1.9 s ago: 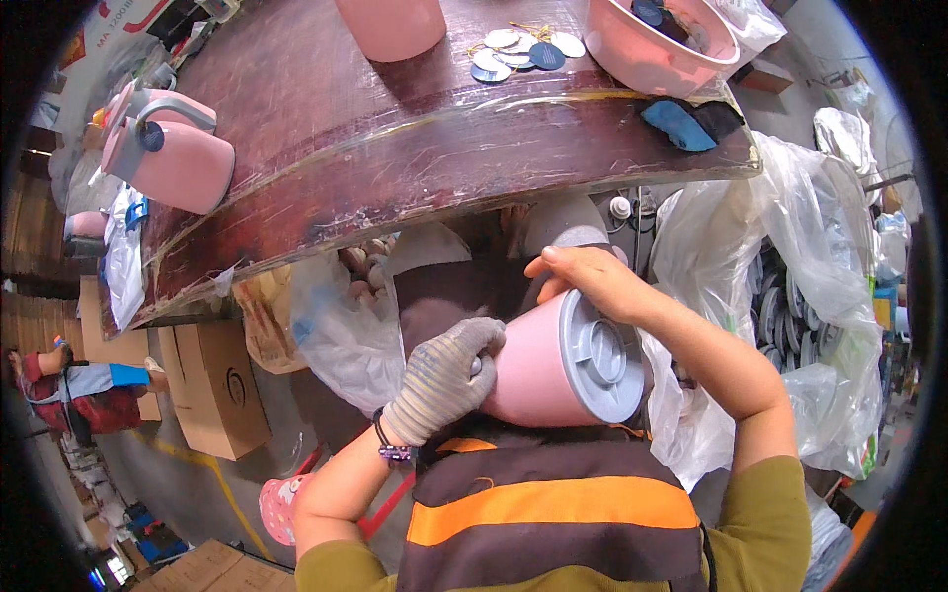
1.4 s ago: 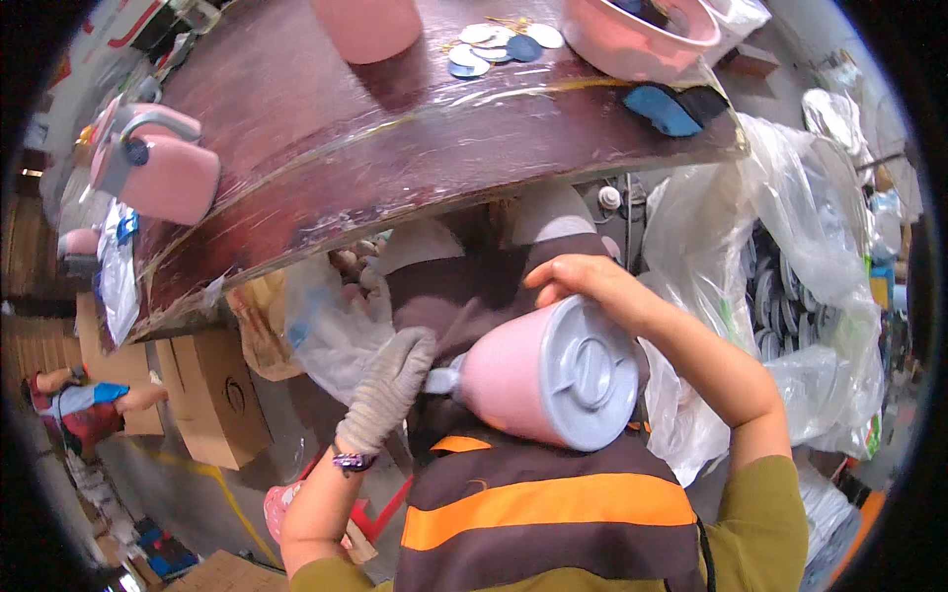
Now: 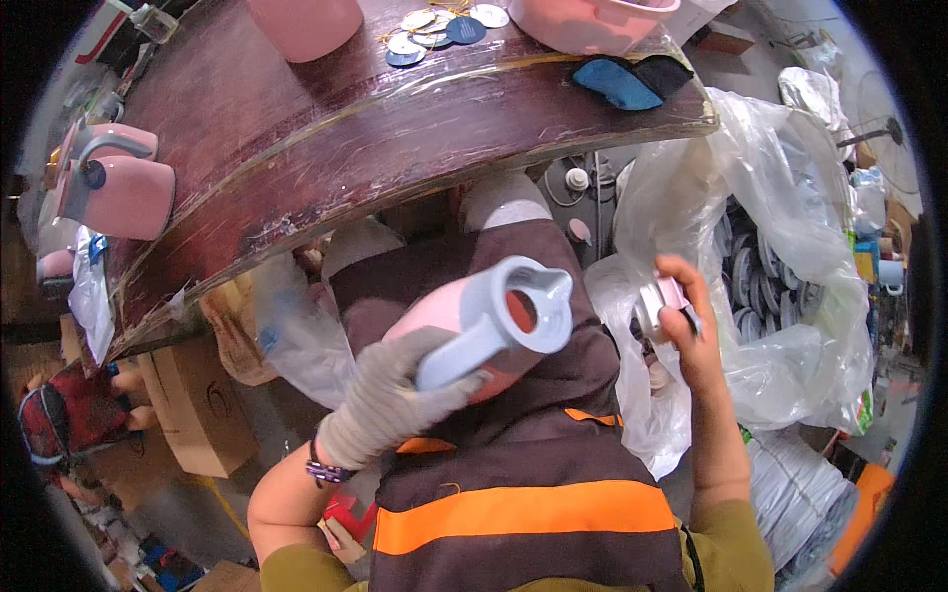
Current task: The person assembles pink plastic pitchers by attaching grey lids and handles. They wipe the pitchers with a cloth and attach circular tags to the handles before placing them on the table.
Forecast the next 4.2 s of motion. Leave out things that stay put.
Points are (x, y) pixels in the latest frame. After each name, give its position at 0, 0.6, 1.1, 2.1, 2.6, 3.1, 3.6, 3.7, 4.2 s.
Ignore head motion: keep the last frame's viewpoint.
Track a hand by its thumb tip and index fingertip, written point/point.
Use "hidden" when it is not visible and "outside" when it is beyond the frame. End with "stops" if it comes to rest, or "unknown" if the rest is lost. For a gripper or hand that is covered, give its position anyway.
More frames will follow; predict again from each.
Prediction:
pink pitcher with grey handle: (459, 337) (423, 374) (422, 374) (431, 350) (434, 355) (420, 386) (422, 317) (446, 335) (428, 364)
pink lid with grey lever: (664, 308) (504, 383) (503, 366) (502, 287) (515, 297) (452, 431) (502, 226) (504, 233) (510, 332)
left hand: (471, 383)/(456, 349) (422, 340)/(418, 302) (424, 317)/(425, 291) (442, 297)/(427, 281) (430, 293)/(416, 267) (489, 285)/(494, 263) (481, 342)/(459, 318) (447, 308)/(436, 282) (432, 286)/(432, 265)
right hand: (649, 317)/(652, 275) (501, 431)/(464, 405) (507, 403)/(457, 349) (494, 333)/(468, 249) (493, 337)/(498, 231) (474, 466)/(421, 451) (492, 233)/(484, 201) (497, 246)/(482, 202) (559, 438)/(478, 331)

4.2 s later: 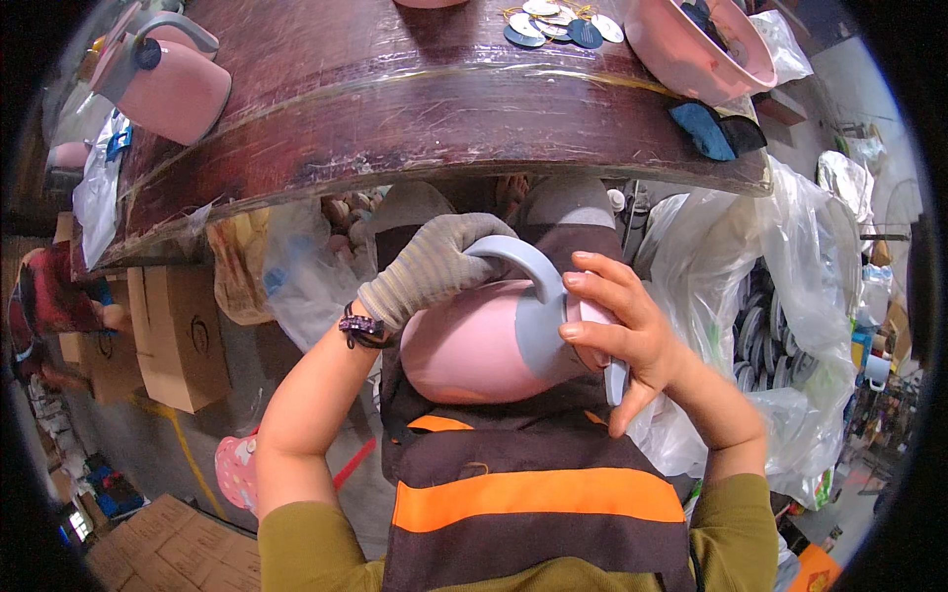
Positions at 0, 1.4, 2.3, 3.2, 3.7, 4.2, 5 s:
pink pitcher with grey handle: (481, 343) (500, 280) (496, 271) (494, 263) (516, 242) (512, 244) (513, 262)
pink lid with grey lever: (595, 329) (516, 135) (498, 130) (486, 106) (525, 62) (522, 75) (536, 113)
blue and black cloth: (713, 130) (555, 181) (518, 185) (714, 103) (703, 121) stops
round blue and white tag: (585, 33) (585, 33) (585, 33) (585, 33) (585, 33) (606, 11) (529, 307)
left hand: (506, 266)/(508, 245) (424, 239)/(431, 221) (427, 252)/(428, 232) (422, 238)/(436, 224) (467, 265)/(458, 232) (430, 226)/(471, 234) (478, 266)/(482, 244)
right hand: (614, 437)/(566, 322) (532, 205)/(540, 183) (509, 218)/(495, 156) (772, 122)/(775, 101) (594, 75)/(592, 66) (617, 14)/(617, 11) (520, 293)/(502, 274)

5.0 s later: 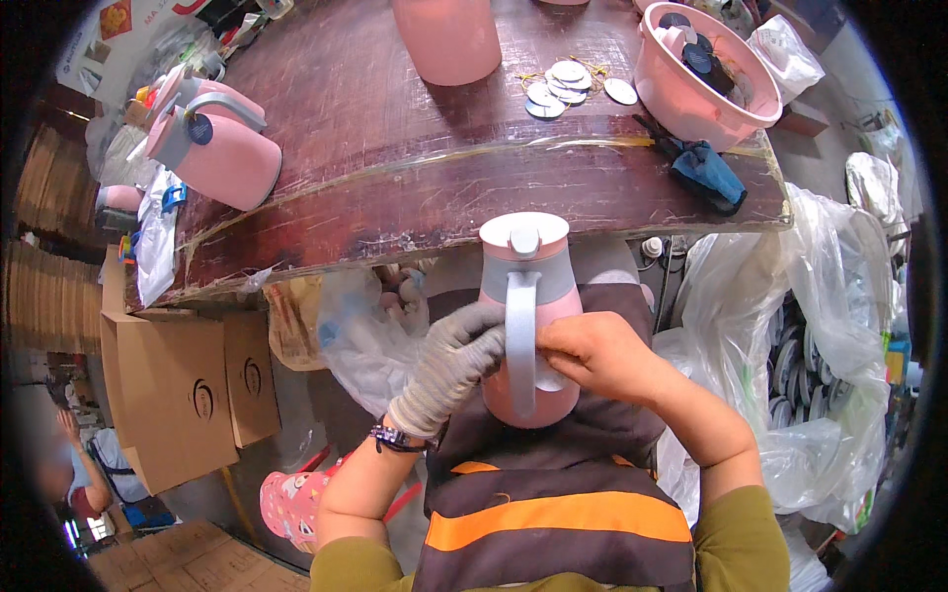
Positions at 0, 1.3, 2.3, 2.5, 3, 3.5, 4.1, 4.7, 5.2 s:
pink pitcher with grey handle: (533, 333) (531, 372) (295, 231) (239, 203) (202, 202) stops
pink lid with grey lever: (524, 234) (492, 277) (166, 181) (160, 177) (138, 180) stops
round blue and white tag: (548, 370) (389, 254) (239, 223) (207, 185) (172, 173) stops
pink pitcher with grey handle: (449, 36) (449, 36) (449, 36) (449, 36) (443, 14) (467, 299) (549, 339) (560, 382) (529, 398)
round grey base cap: hidden hidden hidden hidden hidden hidden (786, 338) (621, 342) (605, 396)
left hand: (507, 334)/(512, 314) (415, 258)/(413, 244) (311, 314)/(307, 288) (243, 219)/(242, 211) (281, 266)/(296, 251) (397, 308)/(406, 310) (522, 367)/(514, 378) (534, 413)/(526, 407) (484, 379)/(485, 358)
right hand: (545, 356)/(529, 340) (520, 288)/(506, 265) (568, 291)/(560, 264) (544, 253)/(538, 225) outside (762, 307)/(763, 300) (785, 354)/(785, 356) (653, 400)/(662, 391) (629, 443)/(606, 435)

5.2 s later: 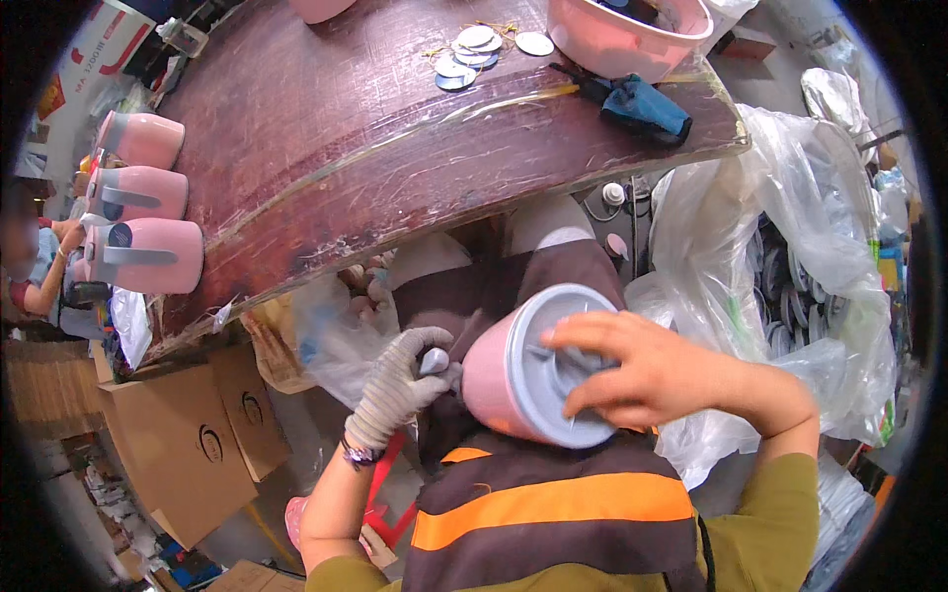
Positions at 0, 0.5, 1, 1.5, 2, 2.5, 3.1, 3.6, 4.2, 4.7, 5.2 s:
pink pitcher with grey handle: (504, 376) (496, 335) (490, 342) (555, 331) (498, 360) (485, 393) (475, 364) (492, 354) (478, 368) (457, 333) (466, 330)
round grey base cap: (567, 366) (600, 336) hidden hidden hidden hidden hidden hidden hidden hidden hidden
pink lid with grey lever: hidden hidden (666, 348) (694, 292) (593, 315) (546, 431) (563, 316) (556, 263) (544, 295) (446, 233) (458, 229)
round blue and white tag: (535, 43) (535, 43) (535, 43) (535, 43) (535, 43) (535, 43) (535, 43) (535, 43) (535, 43) (535, 42) (541, 174)
left hand: (448, 368)/(444, 346) (428, 402)/(426, 388) (431, 390)/(422, 361) (528, 405)/(515, 371) (545, 439)/(538, 403) (513, 308)/(508, 293) (455, 375)/(456, 353) (504, 345)/(488, 301) (580, 424)/(578, 390) (485, 320)/(502, 319) (445, 318)/(470, 320)
right hand: (606, 410)/(575, 407) (599, 327)/(591, 315) (667, 369)/(671, 363) (687, 331)/(705, 286) (573, 374)/(578, 284) (569, 466)/(529, 445) (594, 376)/(553, 273) (562, 318)/(559, 239) (532, 356)/(505, 282) (490, 76)/(527, 40) (559, 186)/(544, 162)

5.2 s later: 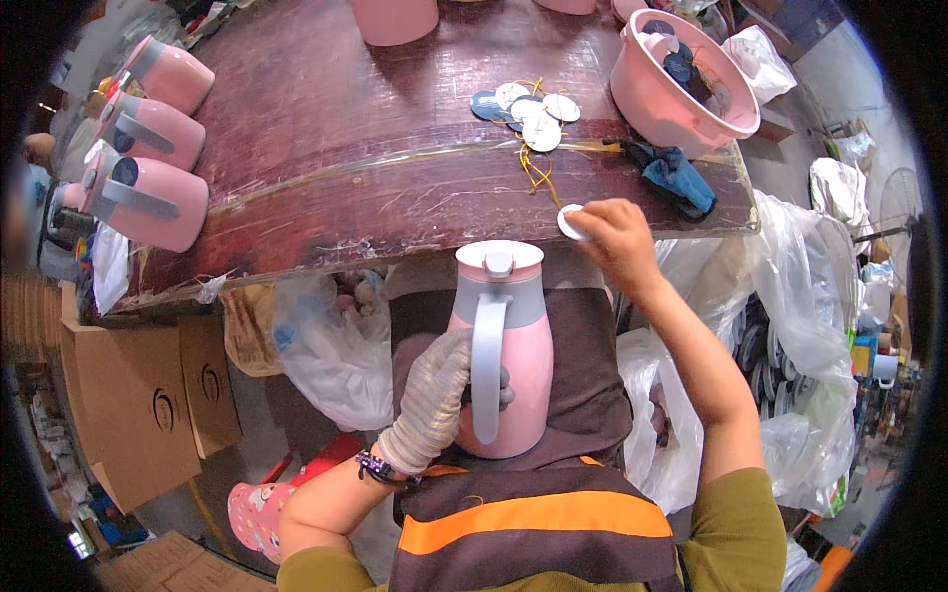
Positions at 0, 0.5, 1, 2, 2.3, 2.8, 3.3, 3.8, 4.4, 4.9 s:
pink pitcher with grey handle: (501, 363) (505, 365) (503, 372) (512, 392) (390, 308) (271, 172) (193, 88) stops
pink lid with grey lever: (499, 260) (508, 263) (514, 269) (533, 306) (292, 196) (175, 75) hidden hidden hidden (145, 52)
round blue and white tag: (573, 222) (524, 354) (557, 356) (506, 390) (368, 331) (192, 122) hidden hidden hidden hidden
pink pitcher with grey handle: (394, 18) (394, 18) (394, 18) (394, 18) (394, 18) (394, 18) (394, 18) outside (342, 58) (525, 289)
round grey base cap: hidden hidden hidden hidden hidden hidden hidden hidden (748, 351) (651, 273)
left hand: (470, 345)/(490, 350) (498, 381)/(499, 335) (470, 374)/(487, 329) (457, 382)/(458, 351) (387, 413)/(392, 376) (190, 179)/(204, 158) (286, 45)/(275, 45) outside (231, 44)/(238, 52) (361, 273)/(394, 262)
right hand: (587, 238)/(580, 213) (520, 372)/(505, 353) (561, 356)/(569, 332) (549, 313)/(533, 281) (586, 302)/(574, 263) (577, 319)/(574, 300) (555, 321)/(555, 309) (744, 357)/(744, 355) (754, 362)/(748, 362) (657, 352)/(649, 306)

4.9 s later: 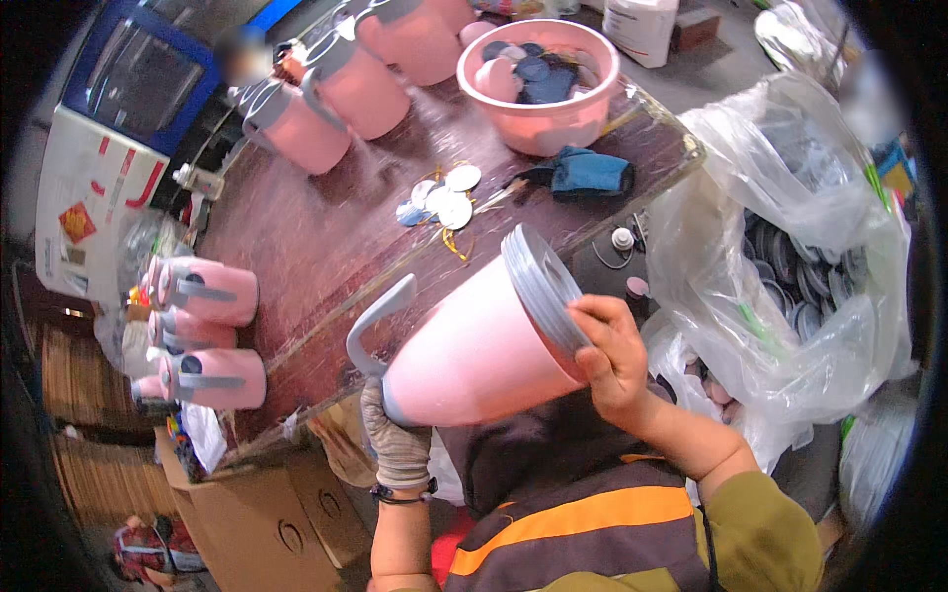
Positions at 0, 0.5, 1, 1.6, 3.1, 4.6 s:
pink pitcher with grey handle: (474, 348) (456, 361) (491, 379) (513, 389) (513, 404) (529, 444)
round grey base cap: (548, 292) (566, 320) (592, 355) (610, 368) (584, 427) hidden
left hand: (367, 382)/(390, 365) (335, 420)/(351, 374) (377, 412)/(393, 384) (400, 415)/(415, 388) (404, 410)/(413, 379) (517, 426)/(510, 398)
right hand: (583, 354)/(567, 316) (590, 328)/(562, 311) (573, 333)/(558, 296) (600, 286)/(564, 278) (625, 388)/(621, 372) (579, 480)/(539, 451)

